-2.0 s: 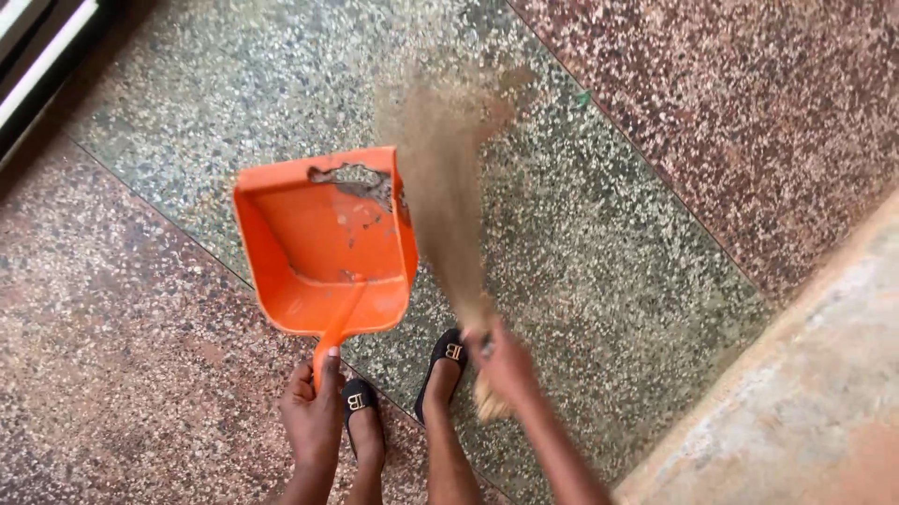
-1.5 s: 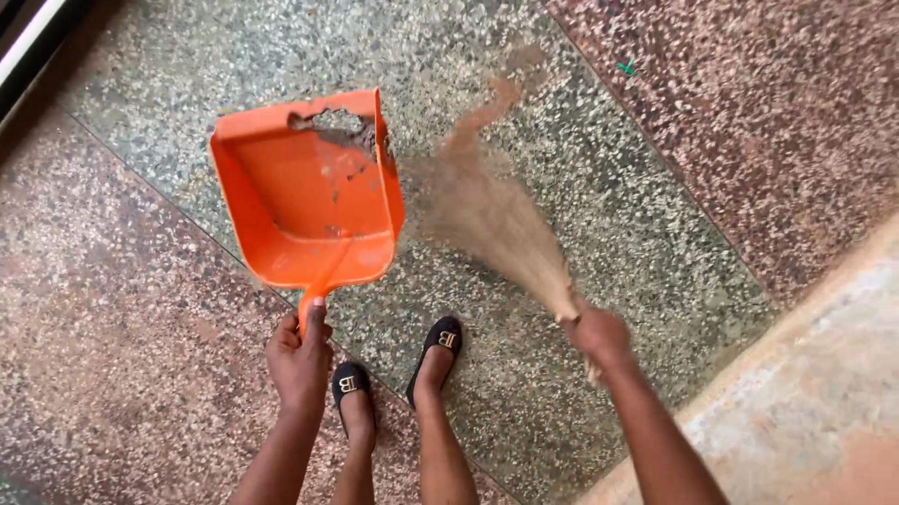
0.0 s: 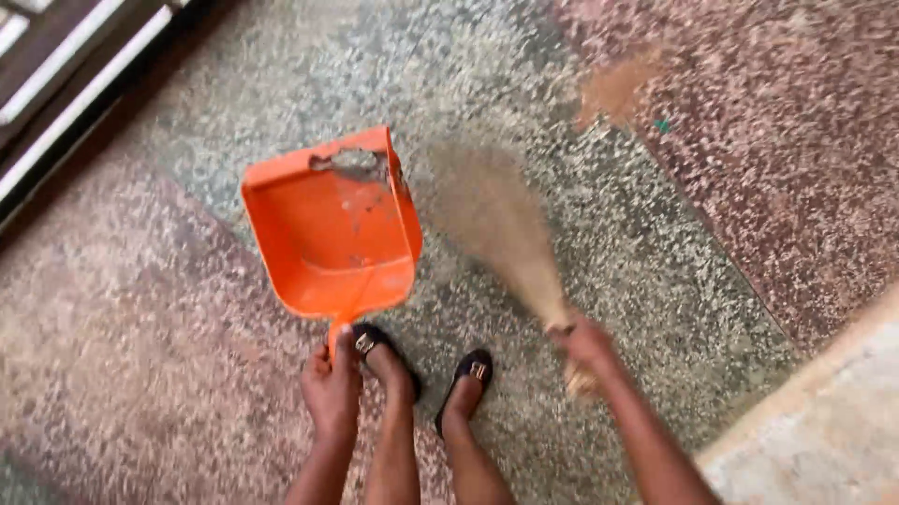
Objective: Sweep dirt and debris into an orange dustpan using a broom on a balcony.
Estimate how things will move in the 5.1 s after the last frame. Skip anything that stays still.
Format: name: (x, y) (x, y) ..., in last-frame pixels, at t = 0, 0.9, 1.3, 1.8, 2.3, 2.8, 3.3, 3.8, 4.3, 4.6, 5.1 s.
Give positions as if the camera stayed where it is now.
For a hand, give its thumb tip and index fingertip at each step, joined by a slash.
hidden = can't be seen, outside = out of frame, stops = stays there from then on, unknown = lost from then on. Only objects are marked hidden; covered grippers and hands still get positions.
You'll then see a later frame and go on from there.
orange dustpan: (332, 229) (153, 233) (119, 236) (85, 206) outside outside outside (20, 102) (92, 37) outside outside
straw hand broom: (517, 252) (482, 206) (160, 345) (413, 151) (67, 371) (273, 139) (95, 267) (296, 91) (300, 116) (395, 38) (289, 165)
left hand: (343, 333)/(351, 354) (181, 334)/(197, 345) (155, 336)/(176, 347) (124, 302)/(145, 311) (42, 292)/(71, 307) outside/(3, 300) outside/(16, 250) (28, 210)/(55, 223) (96, 146)/(117, 166) (126, 98)/(143, 122) (190, 4)/(202, 30)
right hand: (547, 330)/(564, 312) (484, 284)/(516, 258) (258, 407)/(260, 373) (402, 224)/(434, 200) (181, 330)/(193, 318) (283, 220)/(306, 190) (171, 286)/(179, 265) (285, 215)/(316, 179) (311, 160)/(327, 132) (391, 121)/(425, 103) (356, 221)/(362, 221)

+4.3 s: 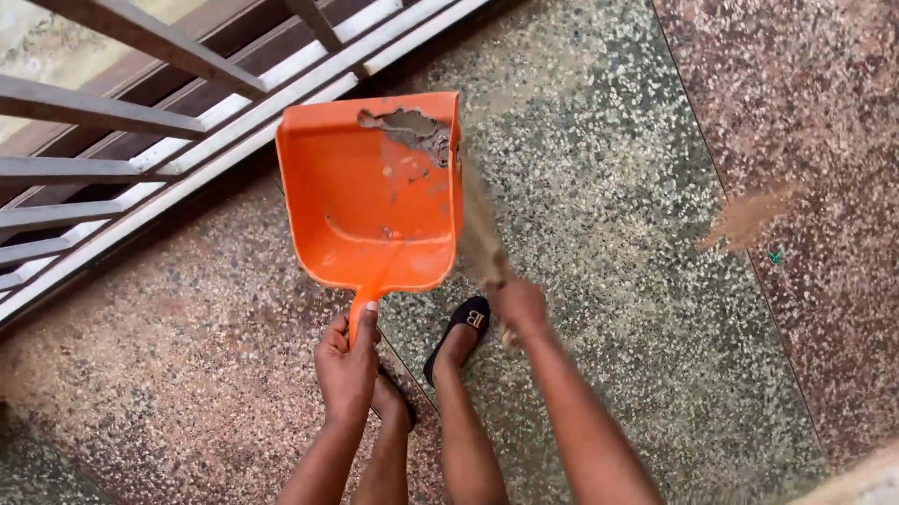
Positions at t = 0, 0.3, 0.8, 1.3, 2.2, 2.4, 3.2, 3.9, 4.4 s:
orange dustpan: (372, 196) (435, 165) (542, 93) (675, 111) (855, 180) (863, 218) (835, 439) outside outside
straw hand broom: (479, 231) (589, 180) (454, 272) (703, 212) (539, 448) (521, 351) (474, 497) outside (628, 464)
left hand: (368, 310)/(376, 324) (414, 279)/(415, 294) (499, 209)/(495, 224) (615, 205)/(602, 221) (772, 215)/(740, 221) (778, 238)/(750, 243) (777, 429)/(749, 419) outside outside
right hand: (486, 281)/(500, 250) (571, 260)/(601, 243) (515, 343)/(514, 337) (644, 323)/(678, 302) (516, 397)/(486, 420) (520, 328)/(505, 332) (467, 469)/(461, 457) outside (642, 462)/(623, 451)

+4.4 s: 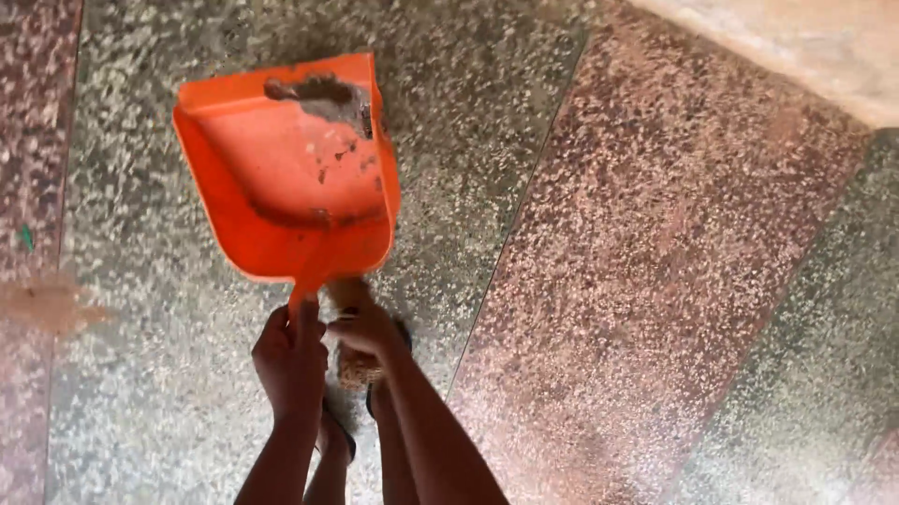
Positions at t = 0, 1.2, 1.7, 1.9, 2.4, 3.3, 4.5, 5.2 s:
orange dustpan: (291, 174) outside outside outside outside outside outside outside
straw hand broom: (351, 302) (177, 325) (116, 195) (31, 292) (91, 313) (257, 236) outside outside
pile of brown dirt: (49, 304) (49, 304) (49, 304) (49, 304) (49, 304) hidden (23, 308) (11, 296)
left hand: (308, 302)/(318, 317) outside outside outside outside (11, 478)/(65, 459) outside outside
right hand: (328, 329)/(346, 305) (334, 422)/(319, 378) (206, 327)/(217, 258) (170, 438)/(170, 344) (209, 429)/(222, 338) (272, 289)/(281, 292) (28, 466)/(49, 422) (51, 339)/(8, 294)

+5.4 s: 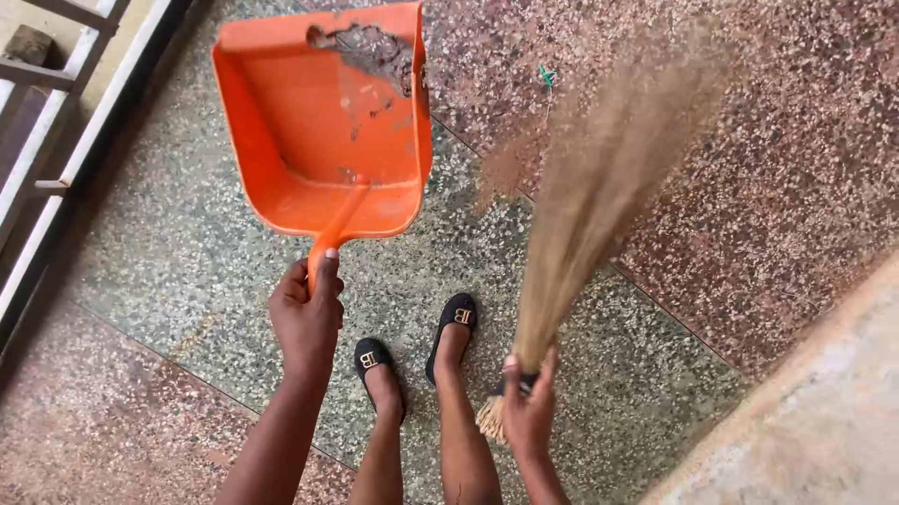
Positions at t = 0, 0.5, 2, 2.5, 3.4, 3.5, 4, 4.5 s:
orange dustpan: (327, 126) (398, 120) (330, 76) (159, 3) outside outside outside outside
straw hand broom: (583, 224) (513, 257) (368, 281) (567, 115) (438, 77) (431, 37) outside outside
pile of brown dirt: (508, 166) (508, 166) (508, 166) (599, 9) (607, 60) stops
left hand: (327, 254)/(336, 265) (401, 230)/(406, 245) (332, 194)/(342, 211) (185, 142)/(202, 158) (146, 115)/(165, 133) (146, 102)/(165, 121) outside/(211, 2) outside
right hand: (520, 361)/(559, 343) (587, 323)/(585, 295) (419, 350)/(414, 309) (558, 217)/(592, 189) (421, 166)/(450, 150) (395, 137)/(432, 116) (355, 72)/(383, 55) outside

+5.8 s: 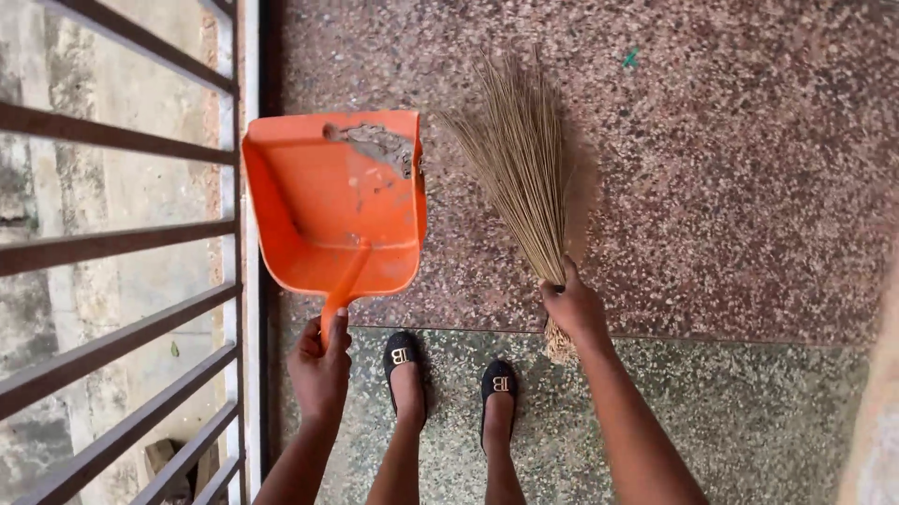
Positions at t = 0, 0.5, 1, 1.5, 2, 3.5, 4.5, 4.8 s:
orange dustpan: (336, 208) (478, 173) (500, 122) (590, 179) (668, 218) outside outside outside
straw hand broom: (531, 196) (600, 435) (535, 188) (621, 481) (677, 254) (742, 429) (867, 294) outside
left hand: (340, 315)/(347, 324) (439, 271)/(438, 284) (449, 229)/(444, 245) (532, 268)/(522, 284) (614, 302)/(598, 319) (857, 284)/(832, 293) outside outside
right hand: (544, 285)/(567, 257) (543, 455)/(561, 474) (462, 213)/(482, 228) (564, 482)/(568, 486) (604, 302)/(614, 294) (694, 411)/(693, 427) (811, 314)/(802, 321) (890, 296)/outside

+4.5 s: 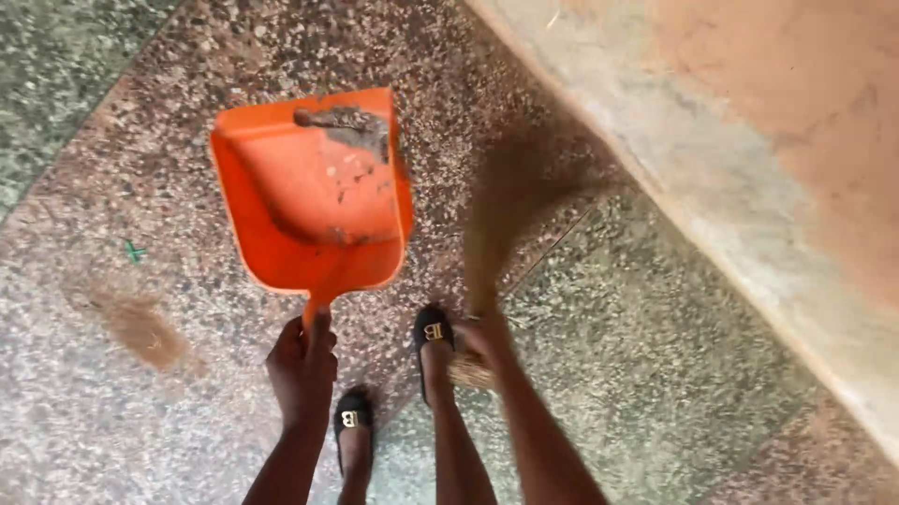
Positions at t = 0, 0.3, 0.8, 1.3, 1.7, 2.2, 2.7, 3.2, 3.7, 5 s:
orange dustpan: (313, 195) (290, 186) (200, 253) (150, 310) (104, 368) outside outside outside outside outside
straw hand broom: (499, 231) (409, 238) (401, 148) (448, 181) (245, 258) (382, 319) (56, 435) outside outside (208, 400)
pile of brown dirt: (143, 330) (143, 330) (143, 330) (143, 330) (143, 330) (143, 330) (59, 399) outside stops
small green scrap: (133, 252) (133, 252) (133, 252) (133, 252) (133, 252) (133, 252) (3, 295) hidden hidden hidden
left hand: (322, 311)/(330, 325) (322, 298)/(337, 310) (257, 351)/(277, 358) (223, 406)/(245, 411) (187, 452)/(211, 450) outside outside outside outside outside
right hand: (454, 322)/(470, 314) (423, 328)/(438, 272) (424, 253)/(442, 211) (443, 284)/(465, 238) (275, 353)/(291, 302) (372, 394)/(403, 372) outside/(124, 455) outside outside/(43, 489) (254, 360)/(245, 341)

